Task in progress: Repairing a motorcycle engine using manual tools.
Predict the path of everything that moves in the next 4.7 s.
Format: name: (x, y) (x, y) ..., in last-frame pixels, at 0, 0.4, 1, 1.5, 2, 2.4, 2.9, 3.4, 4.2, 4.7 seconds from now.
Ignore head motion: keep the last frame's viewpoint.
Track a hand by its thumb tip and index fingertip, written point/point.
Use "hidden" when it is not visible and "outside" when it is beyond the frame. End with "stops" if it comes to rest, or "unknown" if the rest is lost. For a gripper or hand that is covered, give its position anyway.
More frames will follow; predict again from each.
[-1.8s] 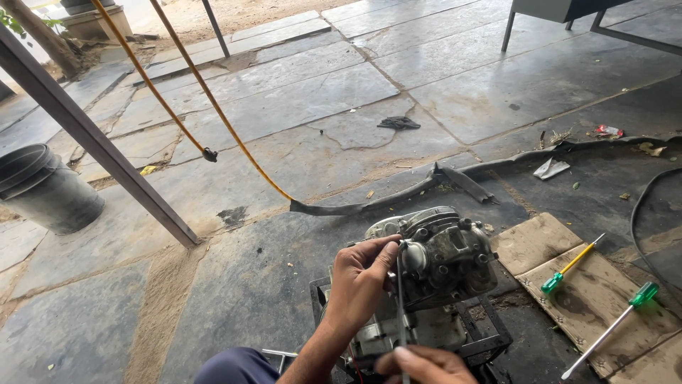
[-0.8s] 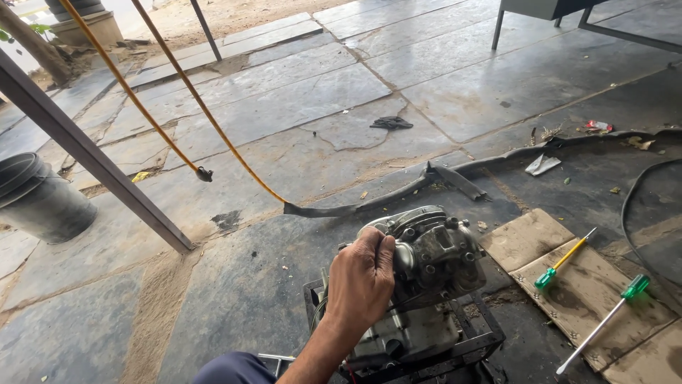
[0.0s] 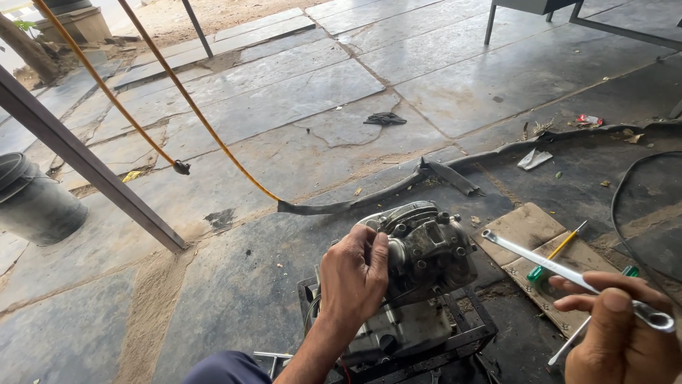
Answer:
silver ring spanner: (575, 277) (534, 291) (539, 300) (514, 320) (505, 337) (498, 334) (494, 336) (495, 299) (438, 331) (413, 348)
left hand: (381, 235)/(378, 253) (383, 235)/(378, 260) (379, 241)/(381, 242) (383, 243)/(386, 242) (385, 242)/(385, 239) (386, 243)/(383, 239) (386, 243)/(384, 241) (381, 267)/(383, 258) (390, 275)/(391, 273) (386, 275)/(392, 268)
right hand: (616, 283)/(589, 282) (550, 304)/(547, 296) (549, 302)/(550, 297) (517, 301)/(529, 307) (513, 305)/(530, 330) (507, 301)/(518, 323) (514, 306)/(511, 322) (552, 304)/(527, 299) (472, 372)/(474, 349) outside

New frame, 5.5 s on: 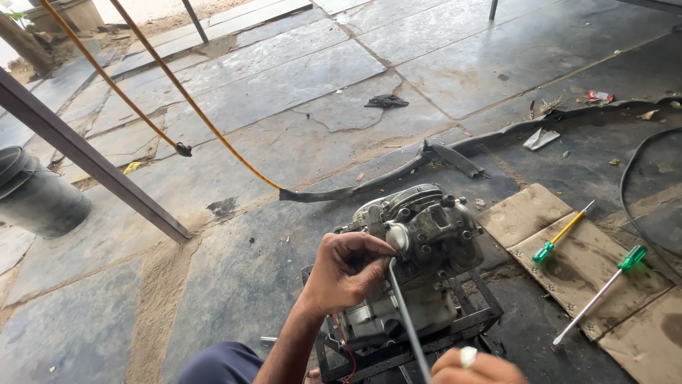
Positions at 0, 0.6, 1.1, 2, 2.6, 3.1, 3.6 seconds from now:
silver ring spanner: (411, 333) (383, 336) (452, 306) (410, 329) (445, 308) (422, 320) (405, 330)
right hand: outside/(436, 382) outside/(395, 372) (456, 380)/(457, 343) (455, 382)/(439, 352) outside/(441, 345) unknown

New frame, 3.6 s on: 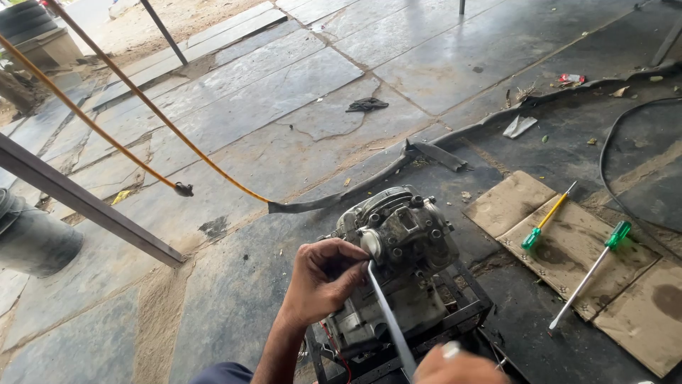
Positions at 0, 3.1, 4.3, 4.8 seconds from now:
silver ring spanner: (393, 329) hidden (406, 306) (392, 320)

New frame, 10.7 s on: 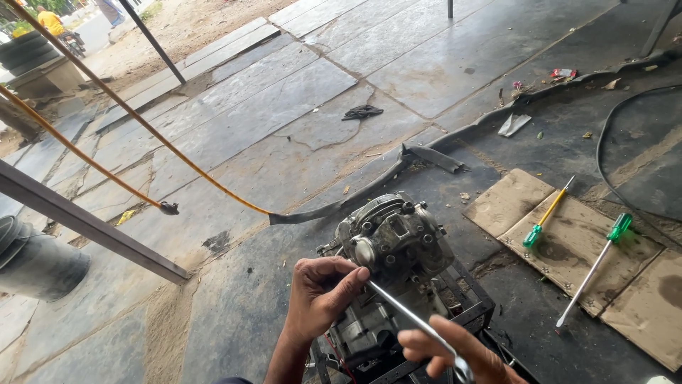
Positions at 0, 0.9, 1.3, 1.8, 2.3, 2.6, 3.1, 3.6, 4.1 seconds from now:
silver ring spanner: (416, 320) (416, 314) (416, 320) (404, 303) (384, 270) (376, 266) (362, 311) (377, 308) (380, 288)
left hand: (364, 272)/(365, 278) (346, 270)/(357, 276) (340, 265)/(354, 267) (334, 248)/(350, 239) (347, 248)/(354, 241) (347, 247)/(353, 241) (345, 245)/(351, 245) (349, 248)/(354, 255) (346, 243)/(352, 252)
right hand: outside/(442, 343) (431, 371)/(435, 333) (413, 370)/(449, 360) (425, 338)/(432, 337) (407, 311)/(398, 286) (407, 337)/(404, 274) outside/(367, 370) (379, 380)/(384, 369) (390, 362)/(411, 308)

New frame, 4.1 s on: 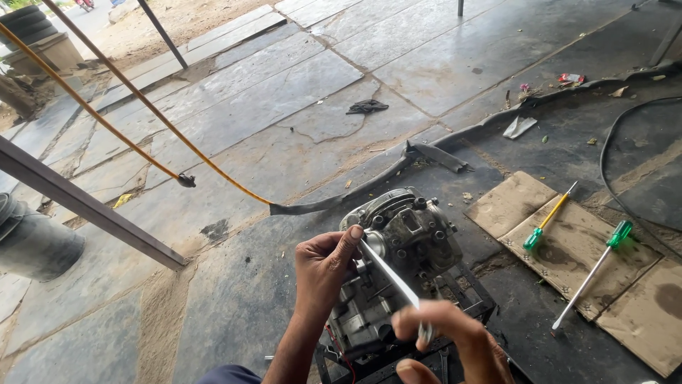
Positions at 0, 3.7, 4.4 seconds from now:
silver ring spanner: (392, 277) hidden (490, 294)
left hand: (358, 232)/(362, 242) (350, 253)/(353, 237) (359, 259)/(355, 237)

